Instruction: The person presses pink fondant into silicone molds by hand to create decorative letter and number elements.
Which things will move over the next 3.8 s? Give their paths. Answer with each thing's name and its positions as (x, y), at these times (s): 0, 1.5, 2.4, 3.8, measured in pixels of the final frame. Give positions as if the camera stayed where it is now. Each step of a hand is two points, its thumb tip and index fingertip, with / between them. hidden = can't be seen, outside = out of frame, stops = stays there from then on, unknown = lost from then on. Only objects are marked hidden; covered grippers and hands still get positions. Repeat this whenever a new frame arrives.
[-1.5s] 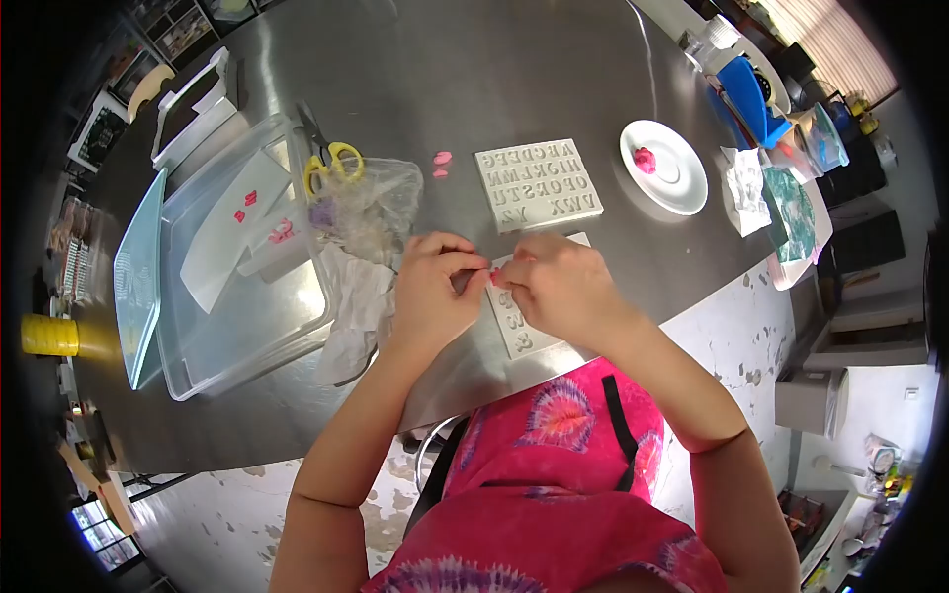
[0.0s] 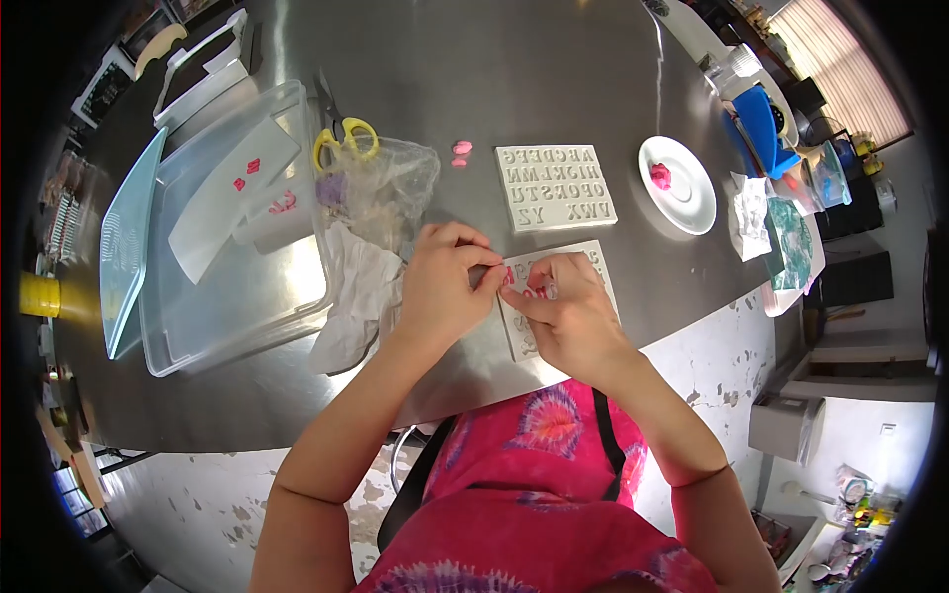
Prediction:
right hand: (534, 313)/(509, 294) (522, 263)/(515, 262) (517, 269)/(511, 258) (533, 278)/(519, 271)

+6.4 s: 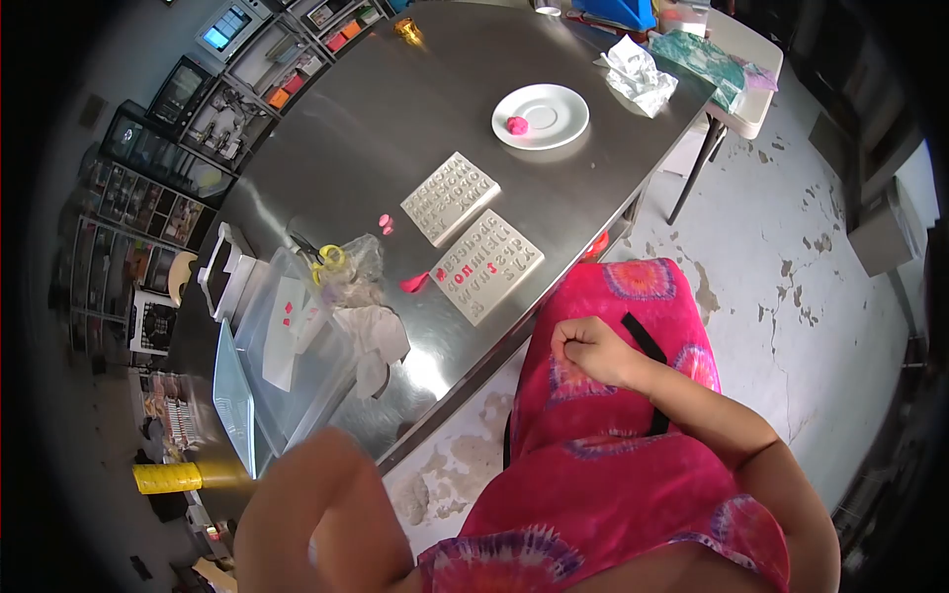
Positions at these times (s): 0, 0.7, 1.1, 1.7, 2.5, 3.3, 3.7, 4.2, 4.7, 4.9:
white lowercase alphabet silicone mold: (486, 267) (485, 266) (479, 264) (508, 258) stops
left hand: outside (425, 270)/(426, 250) (422, 270)/(421, 245) (464, 296)/(460, 275) (466, 298)/(465, 278) (465, 290)/(465, 275) (465, 294)/(463, 278) (464, 288)/(461, 275) stops
right hand: (570, 353)/(562, 364) (509, 274)/(513, 230) (508, 245)/(506, 216) (536, 223)/(527, 206) (477, 287)/(480, 283) (481, 279)/(478, 278) (480, 284)/(481, 283) (479, 288)/(480, 287) (496, 286)/(482, 282) (491, 298)/(481, 288)

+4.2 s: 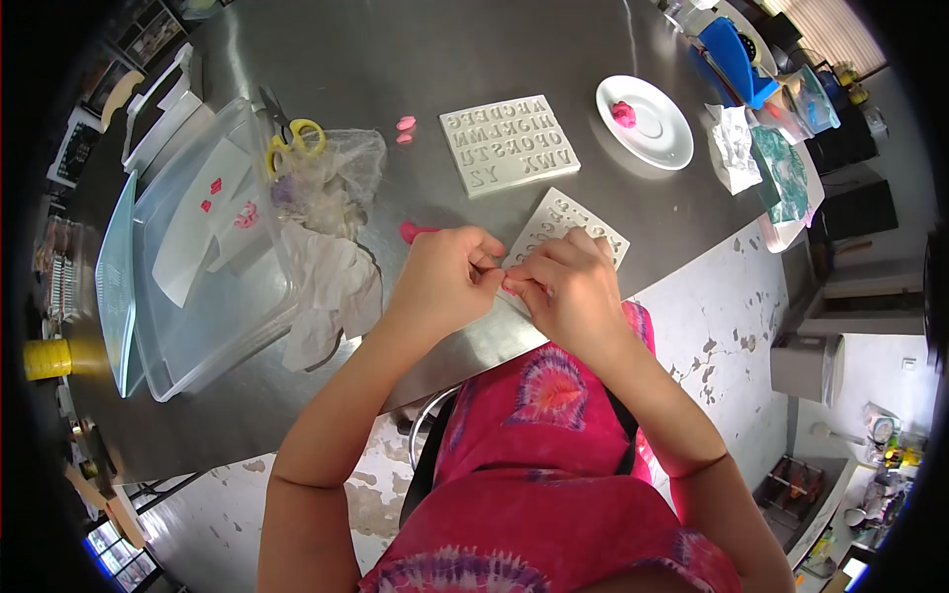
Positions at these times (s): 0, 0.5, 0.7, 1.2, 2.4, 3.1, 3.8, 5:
left hand: (494, 276)/(495, 254) (496, 277)/(499, 264) (497, 273)/(501, 262) (495, 274)/(497, 265) stops
right hand: (517, 286)/(520, 287) (543, 296)/(531, 286) (534, 310)/(524, 291) (524, 278)/(526, 278) (532, 286)/(534, 284) (531, 281)/(524, 280) (521, 274)/(518, 274) (529, 289)/(518, 277)

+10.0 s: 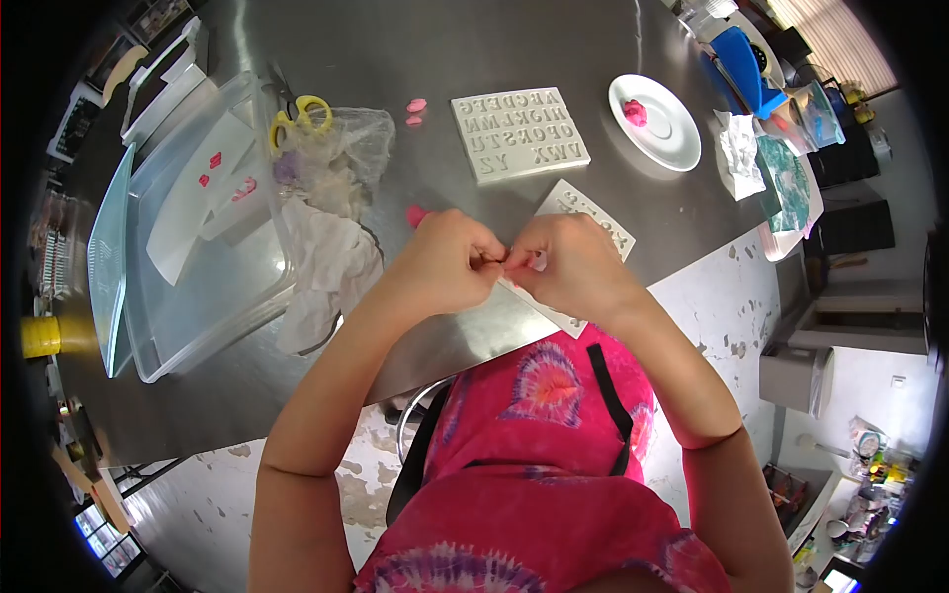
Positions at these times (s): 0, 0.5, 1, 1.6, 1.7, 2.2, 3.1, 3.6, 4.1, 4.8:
left hand: (492, 271)/(497, 269) (492, 275)/(494, 272) (494, 271)/(498, 269) (499, 265)/(501, 264) (499, 264)/(500, 262) (501, 265)/(503, 261) (498, 262)/(500, 259) (510, 273)/(499, 256) (513, 279)/(502, 258) (509, 282)/(498, 255)
right hand: (519, 271)/(517, 264) (523, 271)/(517, 269) (532, 271)/(517, 266) (533, 272)/(517, 266) (529, 270)/(516, 266) (530, 279)/(520, 273) (528, 271)/(530, 264) (532, 279)/(531, 275) (538, 277)/(531, 276) (526, 292)/(531, 283)

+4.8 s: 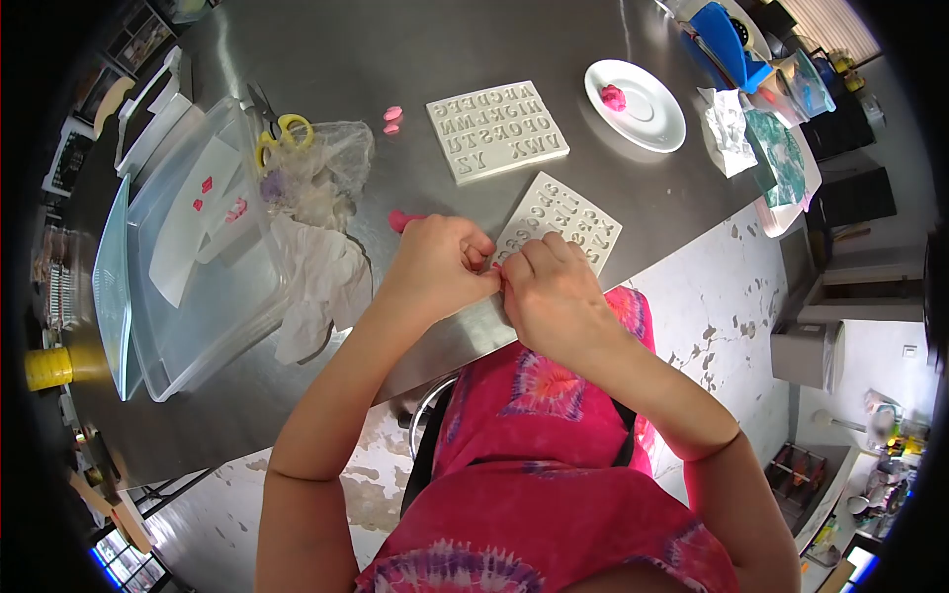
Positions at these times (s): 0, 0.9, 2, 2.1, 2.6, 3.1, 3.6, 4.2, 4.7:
tapered roll of pink fondant: (400, 221) (400, 221) (400, 221) (400, 221) (400, 221) (414, 222) (420, 210) (449, 207) hidden
left hand: (494, 278)/(482, 253) (489, 275)/(486, 258) (494, 275)/(484, 254) (496, 276)/(484, 254) (504, 275)/(487, 257) (401, 206)/(406, 180) (423, 221)/(423, 206) (458, 213)/(458, 206) (476, 282)/(474, 253)
right hand: (512, 287)/(516, 278) (510, 276)/(512, 270) (520, 274)/(523, 274) (532, 288)/(533, 286) (544, 262)/(542, 245) (463, 213)/(470, 204) (441, 211)/(445, 200) (502, 189)/(501, 187) (504, 267)/(509, 268)

